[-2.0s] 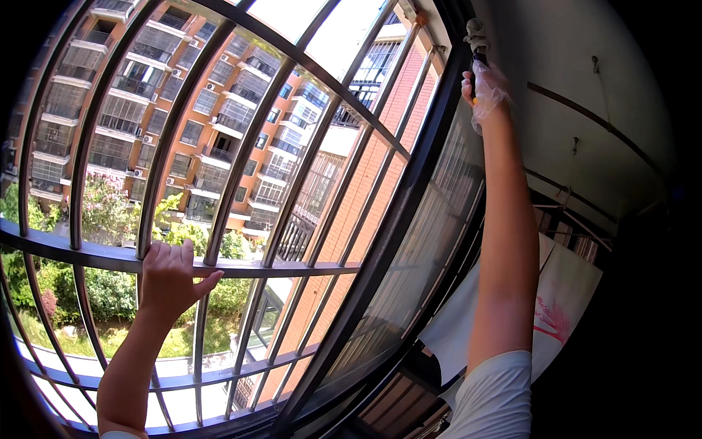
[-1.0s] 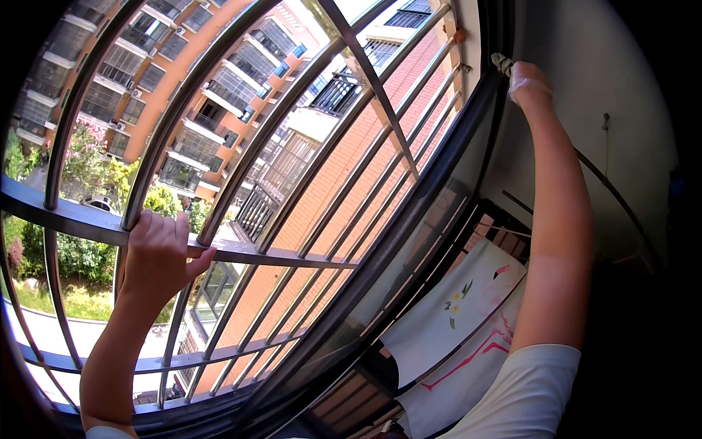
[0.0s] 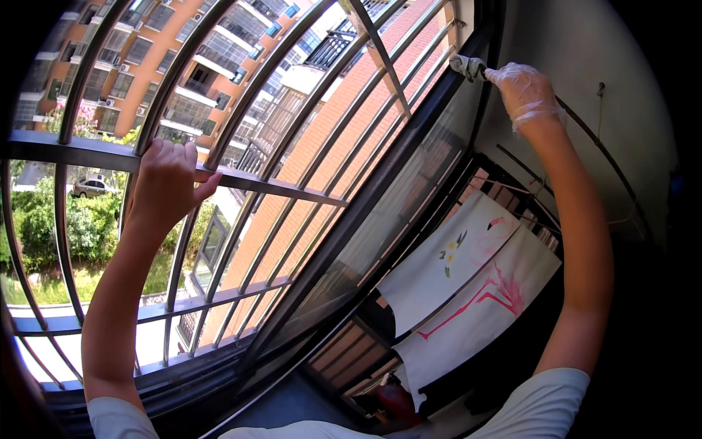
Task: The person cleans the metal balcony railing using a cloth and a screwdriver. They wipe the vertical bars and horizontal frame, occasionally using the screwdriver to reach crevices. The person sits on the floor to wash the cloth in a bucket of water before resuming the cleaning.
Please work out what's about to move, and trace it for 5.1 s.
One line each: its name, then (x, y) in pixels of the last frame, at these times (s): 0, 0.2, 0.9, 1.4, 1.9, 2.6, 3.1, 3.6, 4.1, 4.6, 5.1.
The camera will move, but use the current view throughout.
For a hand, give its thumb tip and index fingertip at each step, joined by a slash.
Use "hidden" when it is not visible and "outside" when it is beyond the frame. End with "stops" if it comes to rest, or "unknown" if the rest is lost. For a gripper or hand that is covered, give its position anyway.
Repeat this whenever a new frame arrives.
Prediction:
gray cleaning cloth: (467, 67) (466, 62) (455, 70) (453, 80) (401, 155) (366, 180) (403, 117) (381, 152) (386, 143) (339, 216) (288, 293)
black and orange screwdriver: (490, 75) (489, 68) (479, 70) (475, 72) (433, 137) (406, 208) (425, 336) (439, 364) (436, 370) (418, 363) (387, 283)
left hand: (212, 176)/(187, 154) (211, 174)/(186, 158) (212, 171)/(186, 165) (209, 172)/(186, 165) (208, 168)/(189, 154) (347, 150)/(352, 158) (415, 114)/(401, 103) (379, 153)/(377, 146) (382, 147)/(384, 141) (336, 223)/(338, 219) (286, 300)/(287, 295)
right hand: (507, 81)/(492, 69) (503, 70)/(492, 63) (489, 62)/(489, 62) (485, 65)/(474, 59) (449, 124)/(431, 120) (420, 224)/(412, 194) (419, 353)/(419, 344) (433, 377)/(436, 365) (430, 380)/(429, 376) (414, 376)/(414, 366) (371, 296)/(372, 293)

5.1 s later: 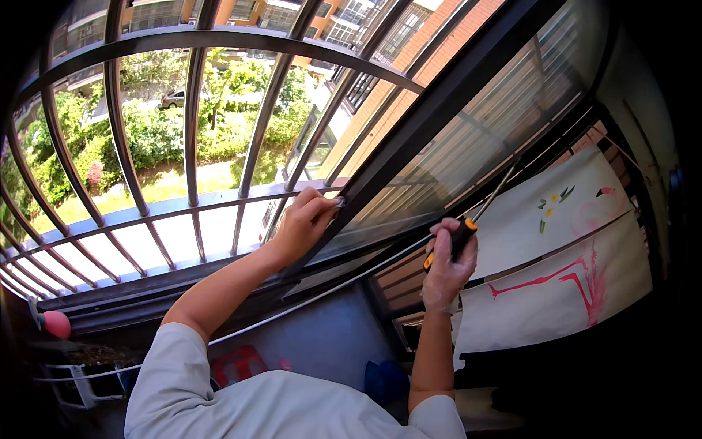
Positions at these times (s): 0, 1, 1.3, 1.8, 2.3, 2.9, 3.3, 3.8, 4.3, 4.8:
gray cleaning cloth: (339, 202) (355, 189) (290, 268) (297, 261) (268, 273) (291, 269) (290, 231) (298, 238) (269, 246) (387, 170)
black and orange screwdriver: (471, 223) (484, 159) (486, 162) (482, 160) (479, 159) (489, 163) (462, 186) (356, 231) (335, 243) (367, 262)
left hand: (335, 210)/(336, 204) (352, 199)/(354, 191) (290, 264)/(290, 261) (295, 265)/(293, 262) (272, 274)/(270, 272) (293, 261)/(291, 260) (295, 230)/(292, 218) (295, 242)/(293, 228) (271, 238)/(273, 228) (383, 167)/(384, 151)
right hand: (444, 235)/(447, 230) (449, 145)/(463, 148) (457, 147)/(473, 147) (459, 149)/(472, 151) (460, 152)/(477, 149) (455, 149)/(473, 151) (431, 181)/(437, 176) (330, 243)/(333, 244) (325, 259)/(325, 250) (357, 278)/(364, 257)

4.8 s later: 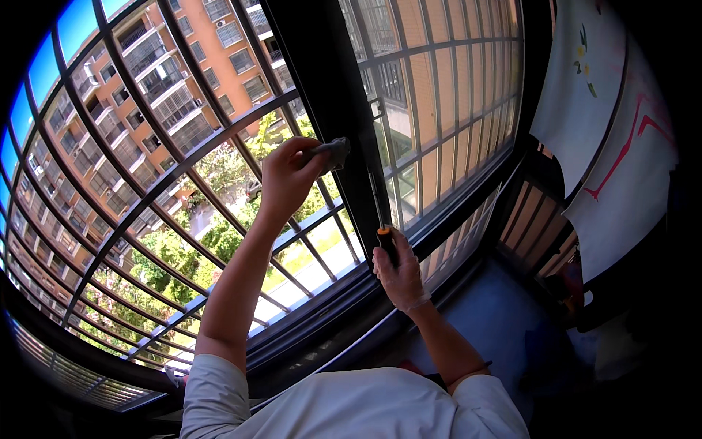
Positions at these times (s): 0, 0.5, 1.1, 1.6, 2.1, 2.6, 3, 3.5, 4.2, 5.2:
gray cleaning cloth: (332, 154) (329, 133) (327, 119) (329, 119) outside (298, 36) outside hidden hidden (338, 144)
black and orange screwdriver: (384, 230) (376, 180) (375, 168) (363, 170) (325, 57) (336, 90) (318, 51) hidden hidden (346, 204)
left hand: (324, 155)/(320, 144) (325, 138)/(314, 121) (318, 118)/(313, 101) (319, 114)/(314, 97) (299, 105)/(271, 78) (338, 132)/(329, 112) (334, 138)/(325, 120) (341, 136)/(330, 119) (344, 137)/(332, 119) (336, 183)/(348, 162)
right hand: (378, 248)/(382, 228) (381, 199)/(377, 170) (378, 182)/(375, 152) (367, 186)/(364, 155) (322, 75)/(330, 36) (336, 105)/(338, 65) (315, 64)/(318, 23) unknown

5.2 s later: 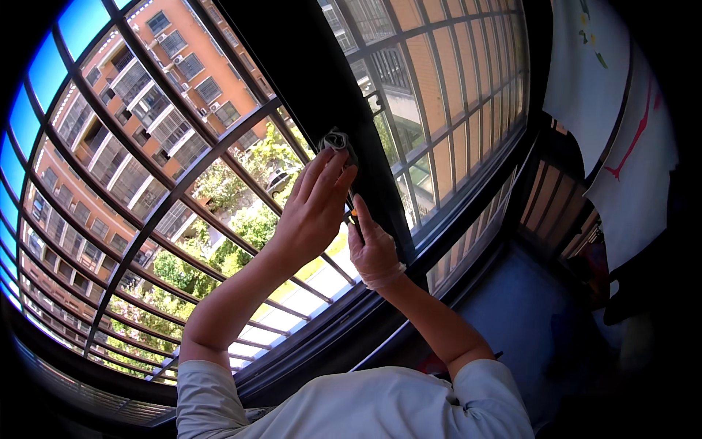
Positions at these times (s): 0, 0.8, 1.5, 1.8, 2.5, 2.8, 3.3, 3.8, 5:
gray cleaning cloth: (337, 148) (368, 181) (387, 202) (392, 208) (401, 244) (403, 255) (394, 192) (388, 169) (417, 230)
black and orange screwdriver: (354, 213) (495, 264) (530, 298) (524, 303) (534, 325) (536, 320) (533, 310) (535, 309) (545, 337)
left hand: (338, 194)/(349, 169) (332, 68)/(341, 52) (364, 228)/(380, 213) (372, 235)/(388, 216) (393, 289)/(406, 277) (392, 277)/(404, 264) (373, 213)/(391, 199) (371, 195)/(379, 183) (402, 245)/(413, 230)
right hand: (352, 226)/(361, 195) (487, 284)/(493, 253) (524, 310)/(532, 289) (519, 314)/(526, 295) (529, 335)/(539, 318) (529, 329)/(540, 312) (527, 320)/(536, 300) (532, 316)/(539, 300) (541, 344)/(550, 331)

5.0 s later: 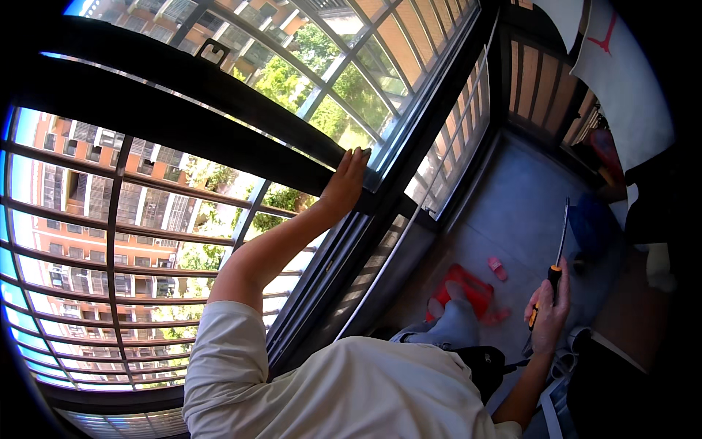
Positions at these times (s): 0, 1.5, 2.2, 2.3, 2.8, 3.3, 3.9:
gray cleaning cloth: (363, 155) (372, 198) (356, 215) (360, 209) (356, 246) (348, 295) (332, 311)
black and orange screwdriver: (555, 268) (553, 262) (506, 234) (517, 232) (477, 253) (396, 267) (331, 277)
left hand: (350, 179)/(358, 156) (370, 221)/(374, 208) (341, 196)/(300, 185) (345, 190)/(303, 182) (340, 238)/(355, 226) (338, 301)/(349, 286) (327, 322)/(328, 311)
right hand: (550, 279)/(560, 258) (543, 278)/(557, 251) (492, 262)/(496, 233) (500, 262)/(505, 233) (465, 283)/(468, 256) (400, 292)/(403, 274) (338, 300)/(338, 288)

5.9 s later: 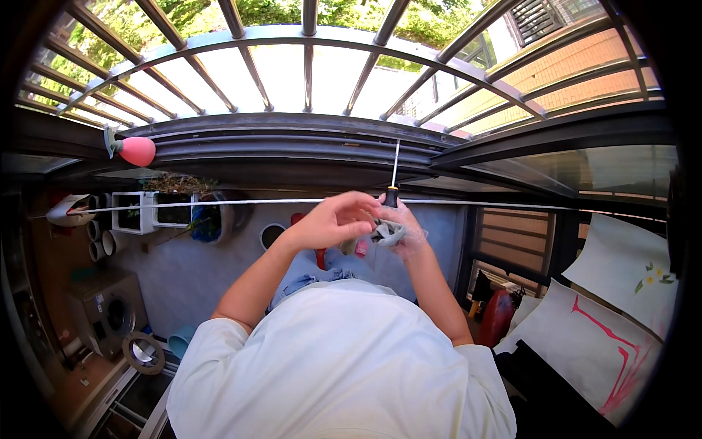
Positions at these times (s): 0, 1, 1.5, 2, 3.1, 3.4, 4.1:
gray cleaning cloth: (386, 233) (329, 223) (299, 239) (290, 235) (274, 242) (271, 242) (297, 218)
black and orange screwdriver: (393, 190) (388, 183) (377, 167) (323, 146) (270, 230) (267, 231) (312, 189)
left hand: (365, 216)/(370, 205) (330, 219)/(332, 215) (302, 233)/(303, 228) (288, 224)/(290, 225) (263, 220)/(273, 222) (258, 220)/(268, 223) (289, 195)/(296, 194)
right hand: (377, 207)/(382, 200) (385, 197)/(390, 189) (381, 181)/(384, 169) (336, 155)/(338, 143) (332, 147)/(337, 146) (328, 137)/(334, 142) (320, 209)/(324, 187)

